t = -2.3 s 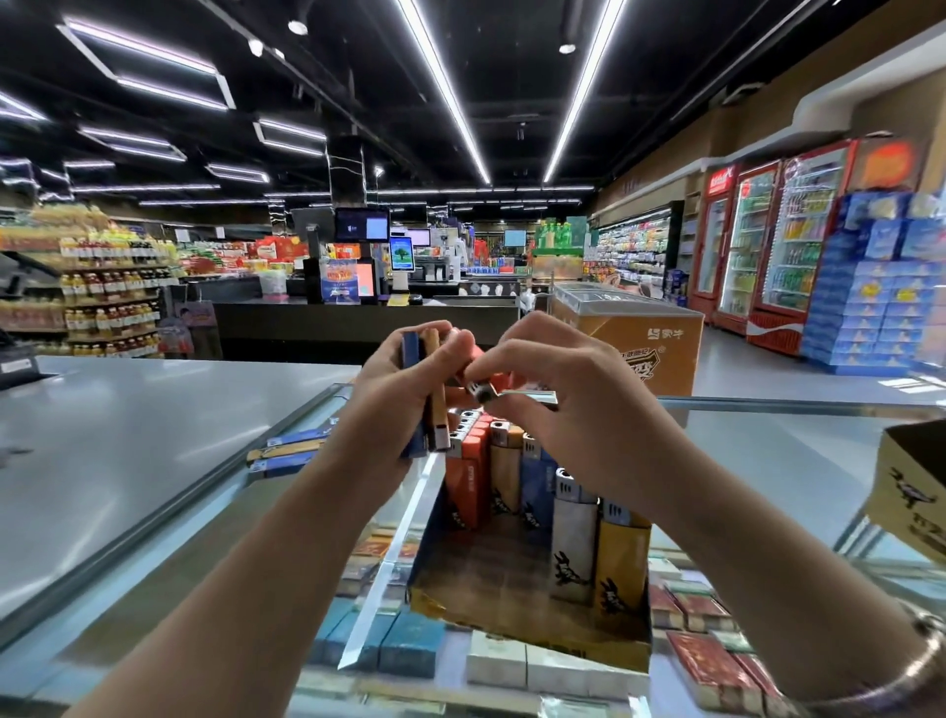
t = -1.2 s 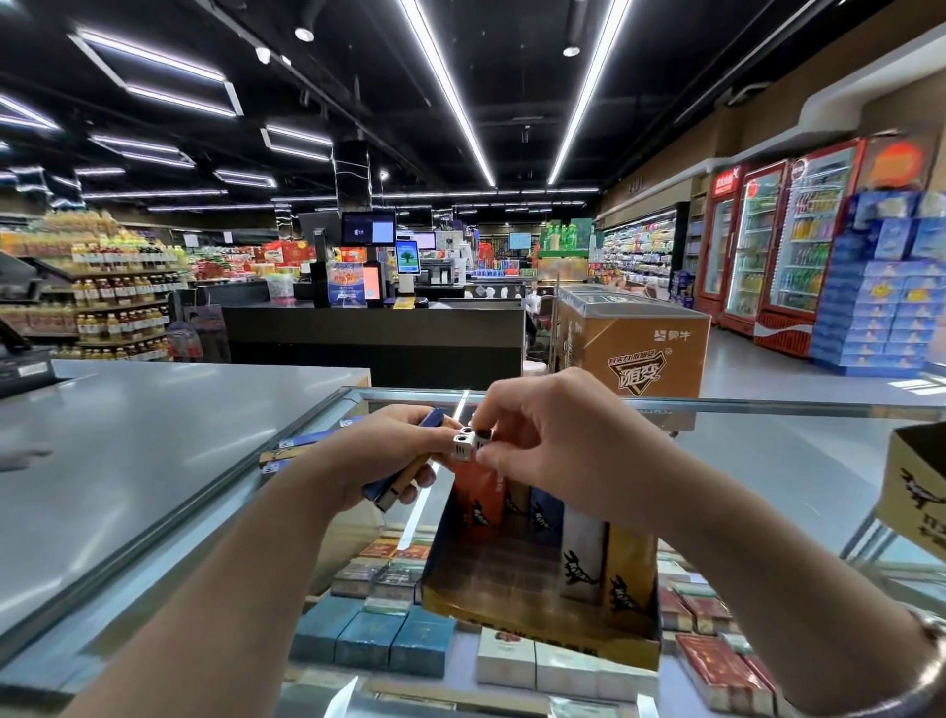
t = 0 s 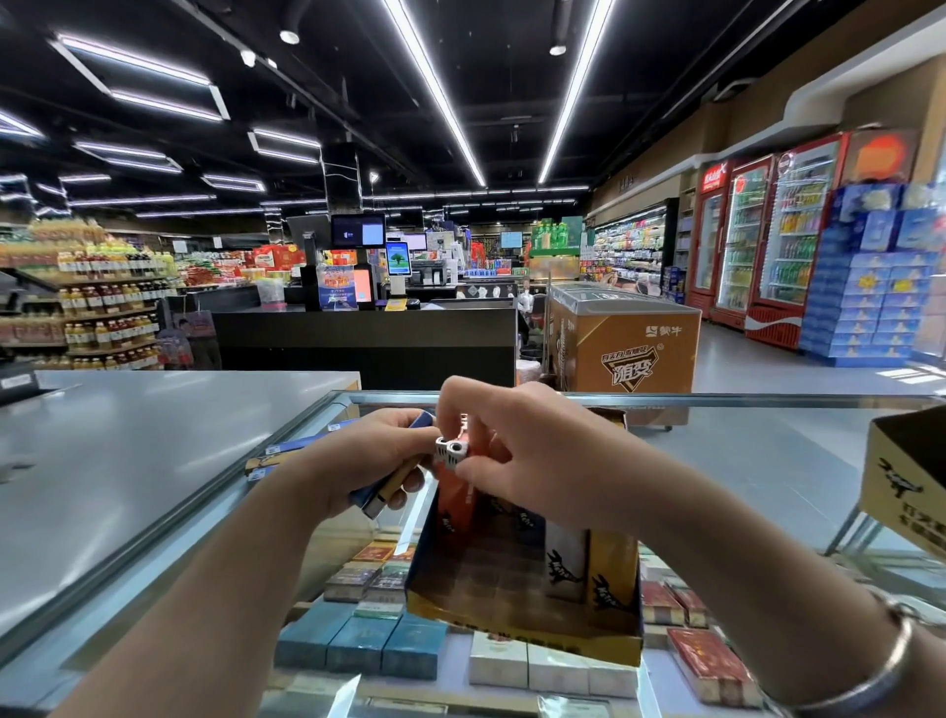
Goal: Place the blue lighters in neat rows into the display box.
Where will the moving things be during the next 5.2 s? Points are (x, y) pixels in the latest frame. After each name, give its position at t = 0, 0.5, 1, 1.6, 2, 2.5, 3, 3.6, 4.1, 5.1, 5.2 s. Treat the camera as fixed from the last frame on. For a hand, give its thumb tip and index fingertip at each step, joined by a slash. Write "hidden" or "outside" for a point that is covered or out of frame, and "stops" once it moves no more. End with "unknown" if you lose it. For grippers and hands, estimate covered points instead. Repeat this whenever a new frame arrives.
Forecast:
gold lighter: (395, 483) (390, 484) (419, 394) (475, 362) (502, 421) (494, 487) (499, 483) (500, 490) stops
blue lighter: (389, 465) (386, 465) (393, 403) (398, 424) (402, 455) (401, 461) (393, 420) (462, 396) (561, 391) (501, 436) (518, 453)
left hand: (447, 439)/(449, 450) (450, 437)/(453, 453) (407, 339)/(429, 347) (448, 376)/(452, 381) (480, 421)/(482, 408) (483, 425)/(482, 407) (401, 340)/(410, 386) (445, 374)/(431, 379) (495, 450)/(499, 360) (505, 489)/(519, 404) (497, 490)/(514, 399)
right hand: (447, 462)/(439, 441) (455, 461)/(411, 446) (493, 386)/(461, 379) (505, 348)/(484, 315) (495, 392)/(482, 369) (486, 440)/(456, 436) (492, 432)/(454, 429) (479, 386)/(492, 377) (543, 321)/(526, 318) (474, 388)/(454, 369) (475, 411)/(456, 402)

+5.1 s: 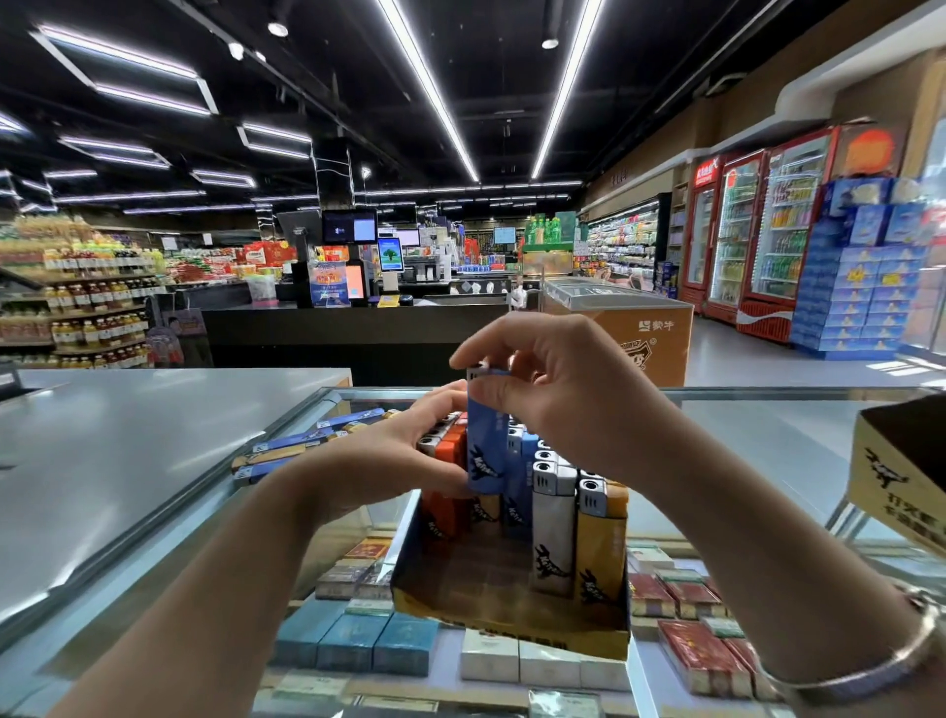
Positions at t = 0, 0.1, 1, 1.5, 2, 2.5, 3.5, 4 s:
blue lighter: (488, 431) (505, 448) (516, 491) stops
gold lighter: hidden hidden hidden hidden hidden (388, 452) (333, 454) (347, 449)
left hand: (492, 484)/(507, 399) (485, 486)/(502, 394) (486, 482)/(509, 400) (407, 368)/(414, 358) (382, 454)/(375, 467) (389, 467)/(389, 446) (319, 464)/(306, 473) (295, 478)/(281, 477)
right hand: (460, 383)/(439, 364) (462, 406)/(442, 397) (476, 454)/(484, 455) (521, 407)/(519, 411) stops

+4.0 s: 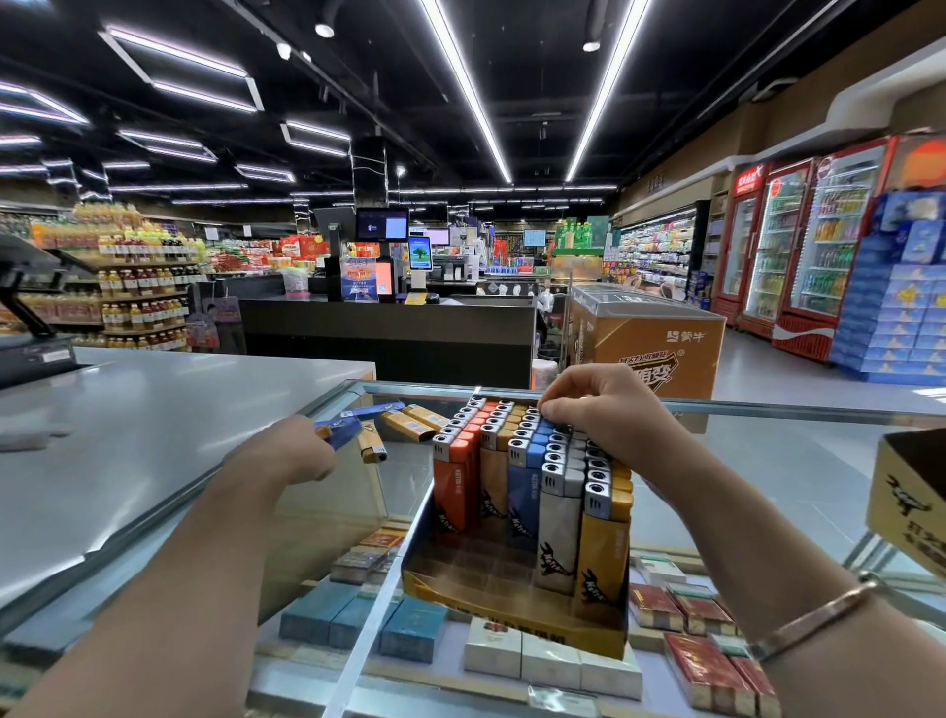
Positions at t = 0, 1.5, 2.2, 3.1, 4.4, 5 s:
gold lighter: (368, 440) (448, 344) (525, 351) (493, 447) (490, 487) (490, 487)
blue lighter: (338, 431) (374, 326) (429, 341) (445, 389) (471, 362) (525, 393)
gold lighter: hidden (350, 328) (401, 347) (428, 387) (447, 377) (430, 386)
left hand: (318, 464)/(305, 461) (424, 325)/(424, 309) (472, 349)/(470, 339) (474, 404)/(472, 405) (509, 391)/(479, 350) (478, 395)/(477, 395)
right hand: (537, 405)/(533, 410) (491, 374)/(494, 365) (500, 375)/(492, 319) (484, 426)/(466, 394) (488, 353)/(492, 357) (535, 338)/(536, 334)

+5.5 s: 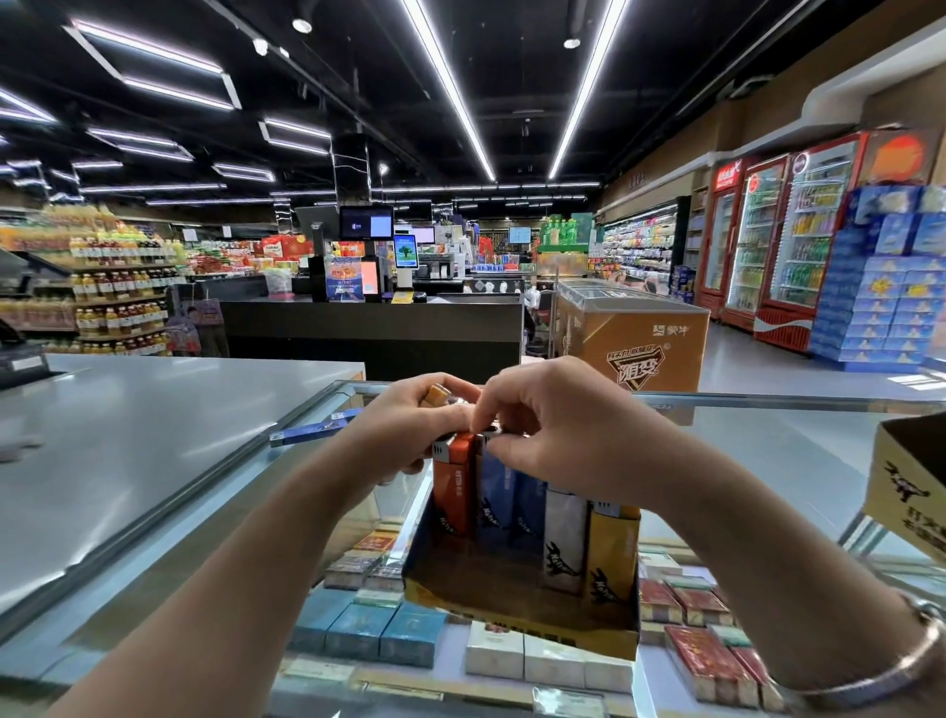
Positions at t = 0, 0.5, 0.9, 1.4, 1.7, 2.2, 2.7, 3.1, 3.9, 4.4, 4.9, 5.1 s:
blue lighter: (497, 489) (519, 498) (528, 507) stops
gold lighter: (435, 397) (434, 397) (435, 395) (421, 347) (464, 364) (510, 353) (489, 463) (489, 505) (494, 497) stops
gold lighter: (398, 420) (398, 420) (398, 420) (398, 420) (398, 420) (398, 420) (398, 420) (398, 420) (388, 418) (385, 417) (376, 422) (377, 429)
left hand: (483, 406)/(492, 403) (489, 409)/(487, 403) (479, 399)/(487, 403) (455, 346)/(433, 340) (498, 386)/(466, 352) (482, 413)/(483, 351) (461, 524)/(497, 400) (463, 523)/(500, 405) (470, 410)/(471, 370) (456, 451)/(454, 413) (450, 450)/(450, 419) (433, 429)/(428, 426)
right hand: (479, 441)/(460, 436) (498, 442)/(484, 451) (505, 457)/(487, 457) (491, 392)/(491, 407) (465, 388)/(470, 372) (529, 314)/(542, 308) (471, 415)/(461, 403) (461, 455)/(462, 444) (539, 401)/(540, 405) stops

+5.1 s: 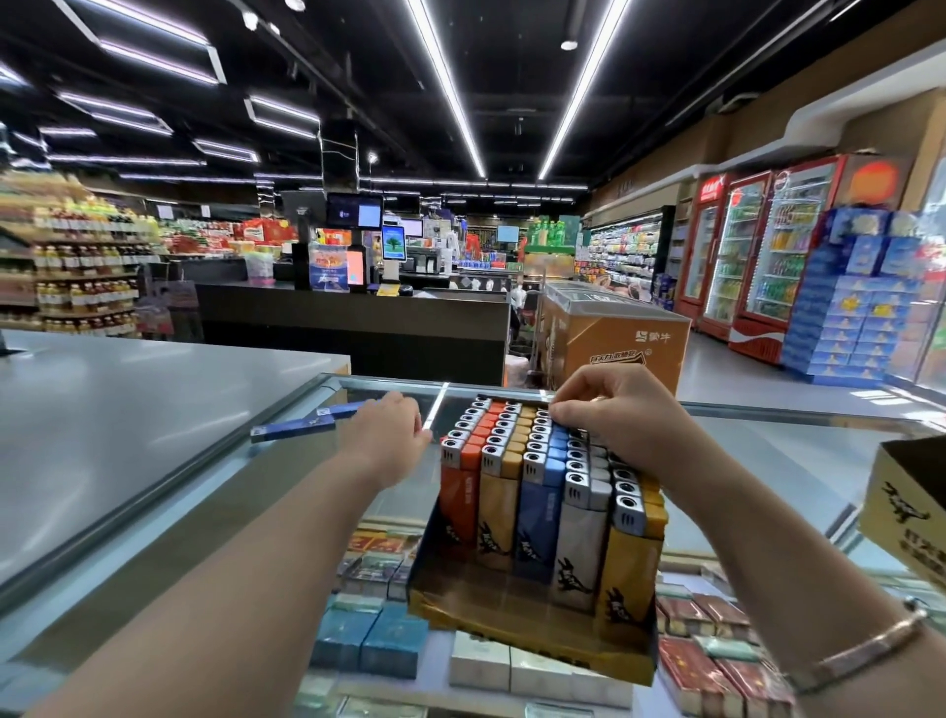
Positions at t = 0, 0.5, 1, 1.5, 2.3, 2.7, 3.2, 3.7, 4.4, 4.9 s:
gold lighter: (403, 417) (413, 427) (407, 458) (506, 377) (495, 482) (489, 517) (500, 521) (493, 520) (494, 529) (495, 540)
gold lighter: (368, 430) (370, 451) (373, 475) (373, 463) (375, 436) (380, 431) (385, 430) (388, 429) (398, 413) (492, 365)
left hand: (425, 429)/(420, 427) (403, 430)/(404, 422) (396, 480)/(381, 480) (514, 395)/(503, 381) (421, 299)/(425, 320) (412, 295)/(430, 324) (419, 300)/(437, 327) (422, 302)/(442, 329) (418, 282)/(447, 317) (452, 278)/(512, 292)
right hand: (541, 408)/(544, 412) (542, 405)/(545, 411) (543, 405)/(544, 410) (528, 357)/(530, 352) (471, 440)/(443, 423) (485, 459)/(463, 467) (471, 474)/(436, 455) (468, 485)/(453, 460) (441, 496)/(440, 465) (473, 410)/(497, 364)

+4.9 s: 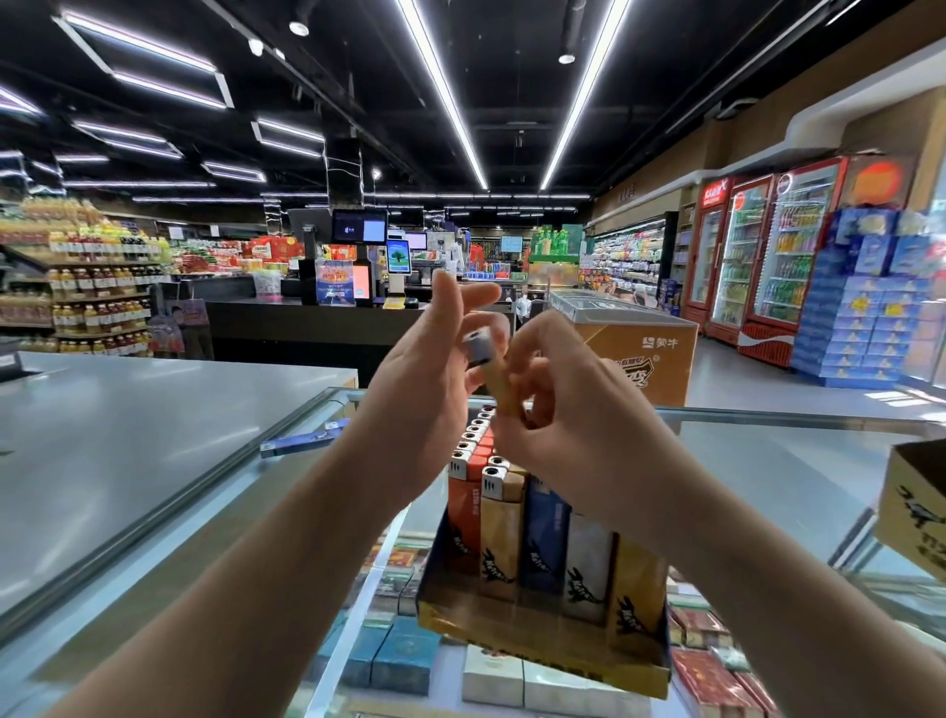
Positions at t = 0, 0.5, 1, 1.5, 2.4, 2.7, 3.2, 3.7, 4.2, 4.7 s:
cardboard lighter display box: (545, 582) (545, 582) (545, 582) (545, 582) (545, 582) (545, 582) (545, 582) (545, 582) (581, 573) (616, 567)
gold lighter: (495, 376) (507, 462) (489, 539) (498, 543) (471, 516) (494, 542) (497, 559) (496, 552) (531, 550) (531, 550)
left hand: (454, 291)/(513, 303) (473, 547)/(514, 423) (465, 547)/(527, 456) (462, 550)/(522, 431) (463, 549)/(521, 419) (461, 543)/(498, 484) (468, 549)/(517, 482) (465, 545)/(522, 419) (496, 543)/(544, 411) (531, 457)/(527, 405)
right hand: (478, 421)/(501, 374) (475, 433)/(461, 407) (437, 529)/(436, 499) (444, 529)/(448, 501) (466, 493)/(512, 468) (437, 514)/(470, 483) (428, 538)/(459, 510) (465, 494)/(460, 482) (574, 421)/(575, 424) (602, 422)/(608, 425)

